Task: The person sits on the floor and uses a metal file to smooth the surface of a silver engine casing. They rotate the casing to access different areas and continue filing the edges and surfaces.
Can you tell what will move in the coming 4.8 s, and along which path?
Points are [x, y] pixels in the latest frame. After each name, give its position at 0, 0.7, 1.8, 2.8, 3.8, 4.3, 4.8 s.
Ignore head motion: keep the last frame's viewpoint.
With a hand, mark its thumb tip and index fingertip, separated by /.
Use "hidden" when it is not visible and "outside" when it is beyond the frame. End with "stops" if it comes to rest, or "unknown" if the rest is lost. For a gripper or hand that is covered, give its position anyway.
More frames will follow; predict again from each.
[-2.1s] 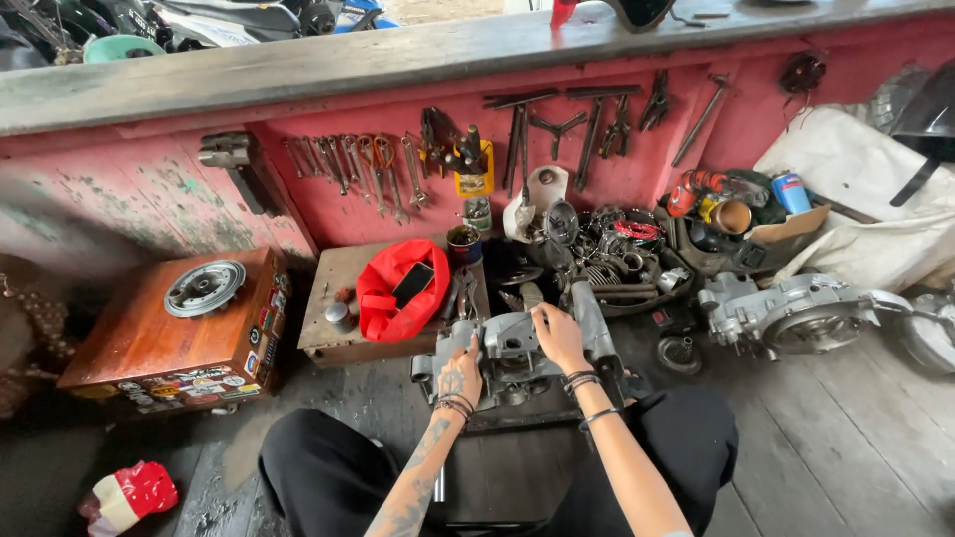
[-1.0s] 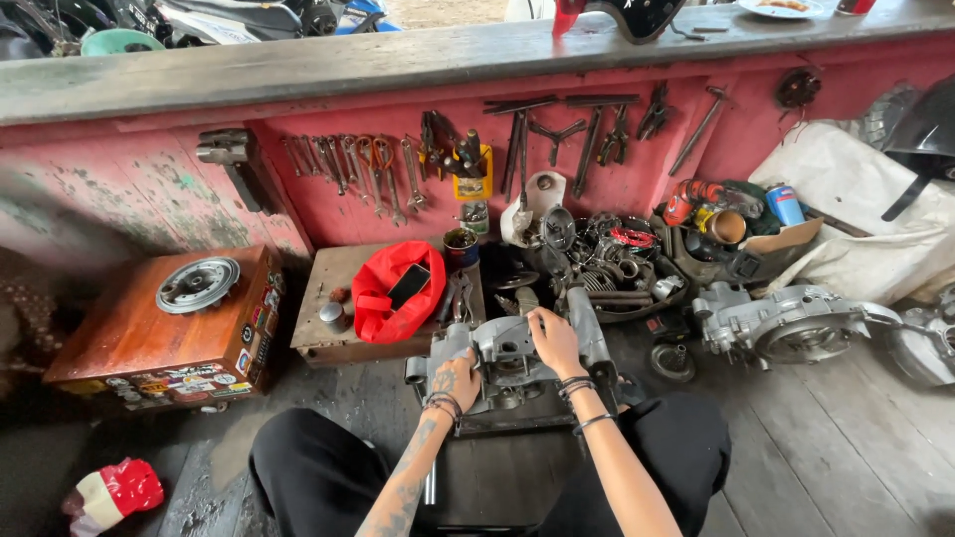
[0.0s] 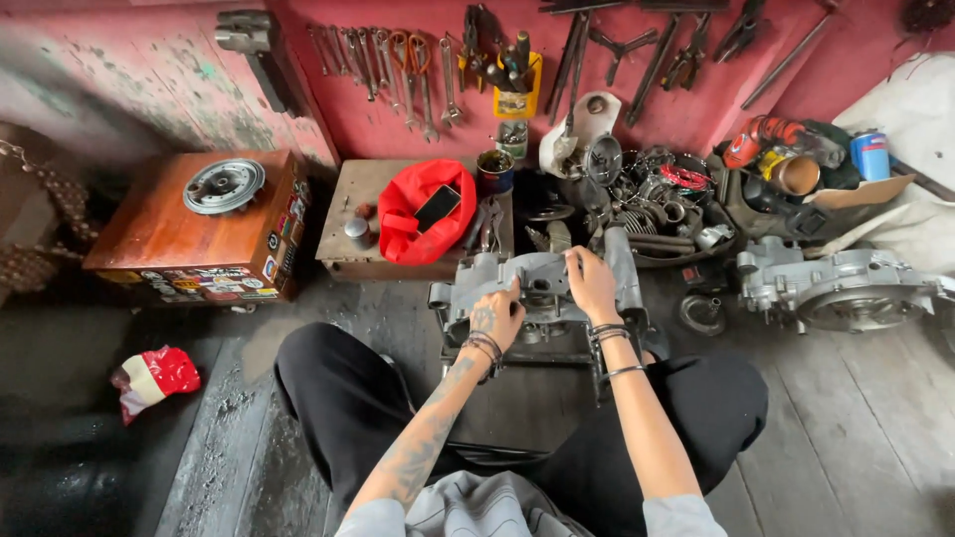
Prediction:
left hand: [517, 307]/[515, 286] [506, 286]/[503, 265] [494, 296]/[494, 280] [500, 290]/[501, 268] [503, 283]/[510, 264] [535, 268]/[530, 254] [559, 292]/[548, 289]

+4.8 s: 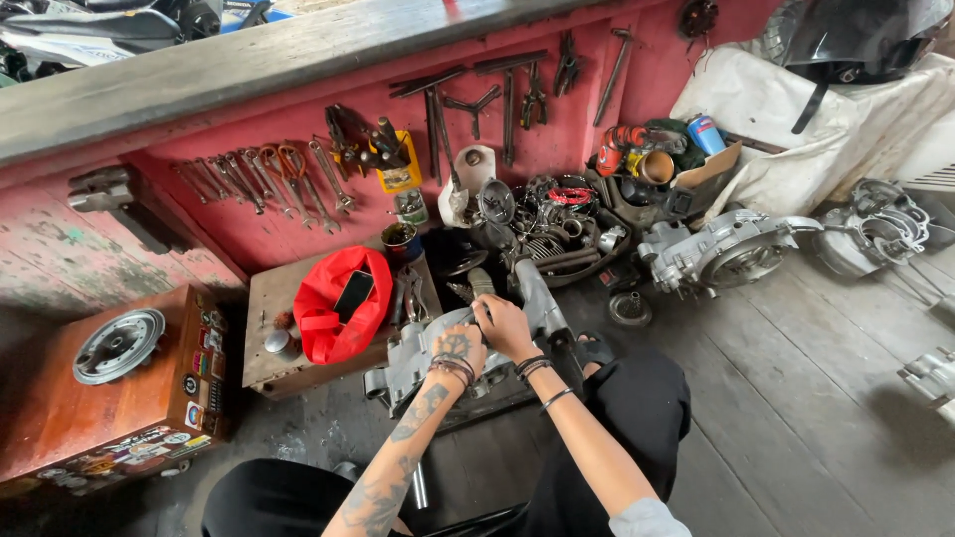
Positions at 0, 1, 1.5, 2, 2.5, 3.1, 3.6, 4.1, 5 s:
bent dark metal file: hidden hidden [485, 299] [503, 316] [494, 334] [501, 326] [500, 334] [494, 315] [498, 342]
left hand: [480, 342]/[472, 343] [450, 361]/[454, 330] [483, 329]/[457, 283] [440, 338]/[423, 316] [448, 361]/[440, 312] stops
right hand: [474, 302]/[475, 311] [479, 296]/[474, 295] [472, 298]/[474, 296] [490, 318]/[490, 298] [482, 332]/[482, 320] [488, 324]/[491, 314] [488, 335]/[488, 326] [501, 309]/[496, 294] [489, 347]/[492, 345]

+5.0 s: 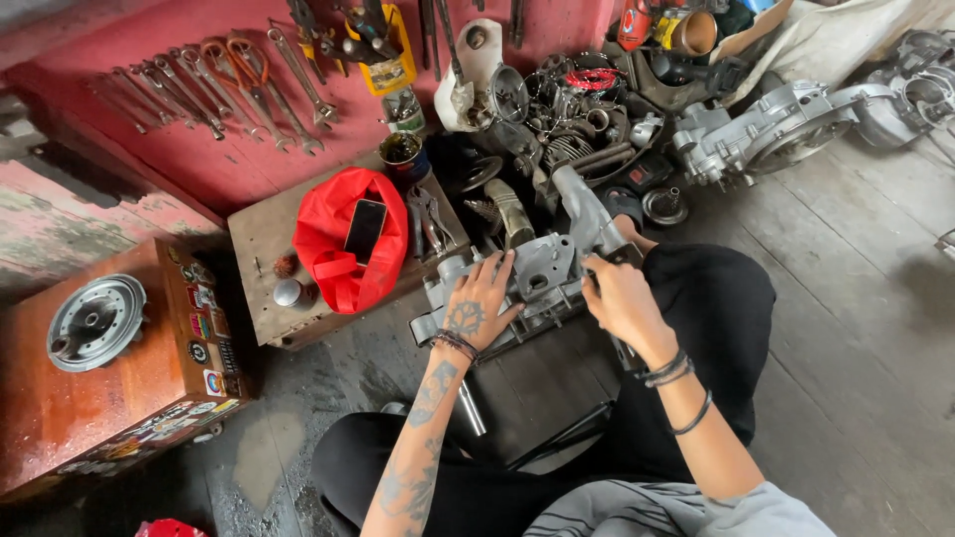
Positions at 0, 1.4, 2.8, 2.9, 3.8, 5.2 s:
bent dark metal file: [592, 277] [592, 280] [582, 313] [576, 317] [590, 305] [735, 251]
left hand: [521, 303]/[512, 252] [516, 309]/[510, 255] [514, 311]/[509, 258] [514, 311]/[508, 258] [513, 311]/[508, 259] [503, 370]/[494, 310]
right hand: [585, 285]/[581, 280] [585, 282]/[582, 278] [575, 293]/[577, 273] [571, 308]/[576, 274] [590, 297]/[600, 293] [737, 275]/[742, 264]

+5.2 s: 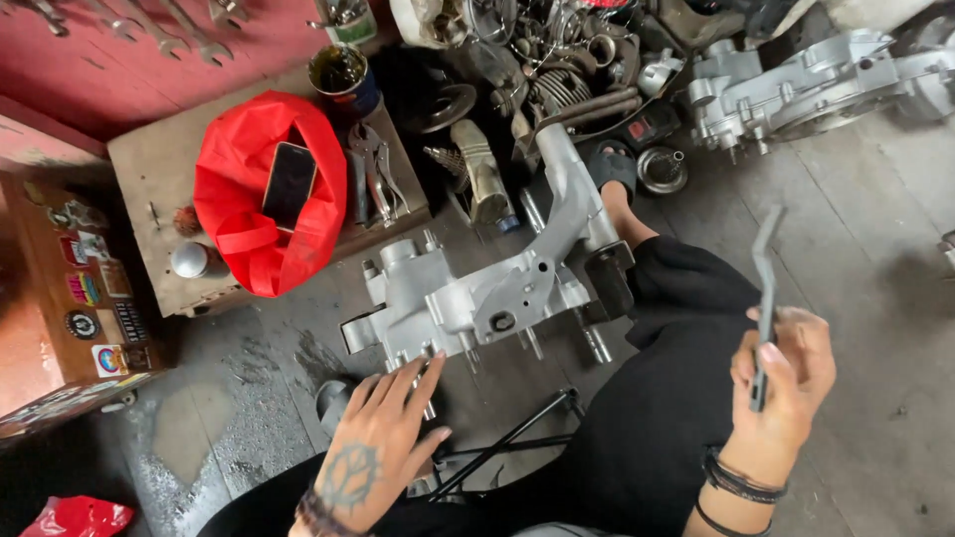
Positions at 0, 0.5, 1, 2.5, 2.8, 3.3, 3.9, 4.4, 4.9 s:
bent dark metal file: [766, 304] [793, 350] [780, 313] [744, 293] [736, 293] [737, 295] [609, 350] [570, 359] [553, 311]
left hand: [449, 426]/[440, 354] [436, 376]/[426, 343] [450, 378]/[438, 338] [581, 318]/[556, 279] [595, 321]/[583, 329] [606, 345]/[577, 345] [467, 377]/[433, 390] [369, 330]/[354, 338] [376, 333]/[360, 335]
right hand: [764, 342]/[771, 322] [793, 358]/[794, 309] [774, 345]/[778, 322] [751, 330]/[752, 289] [744, 329]/[749, 290] [742, 330]/[744, 291] [622, 384]/[616, 347] [597, 388]/[586, 367] [572, 316]/[564, 313]

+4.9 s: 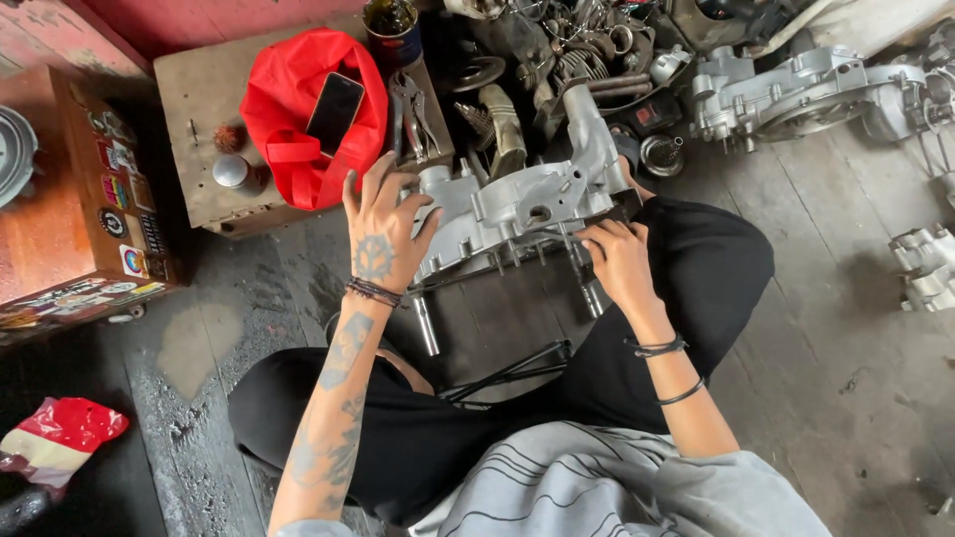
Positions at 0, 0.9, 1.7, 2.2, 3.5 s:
bent dark metal file: [571, 237] [539, 282] [534, 281] [537, 282] [543, 288]
left hand: [437, 209]/[424, 208] [443, 227]/[434, 217] [446, 229]/[435, 220] [446, 231]/[434, 221] [475, 250]/[476, 244]
right hand: [588, 243]/[581, 240] [555, 301]/[553, 295] [549, 296]/[541, 287] [549, 300]/[541, 291] [554, 306]/[553, 300]

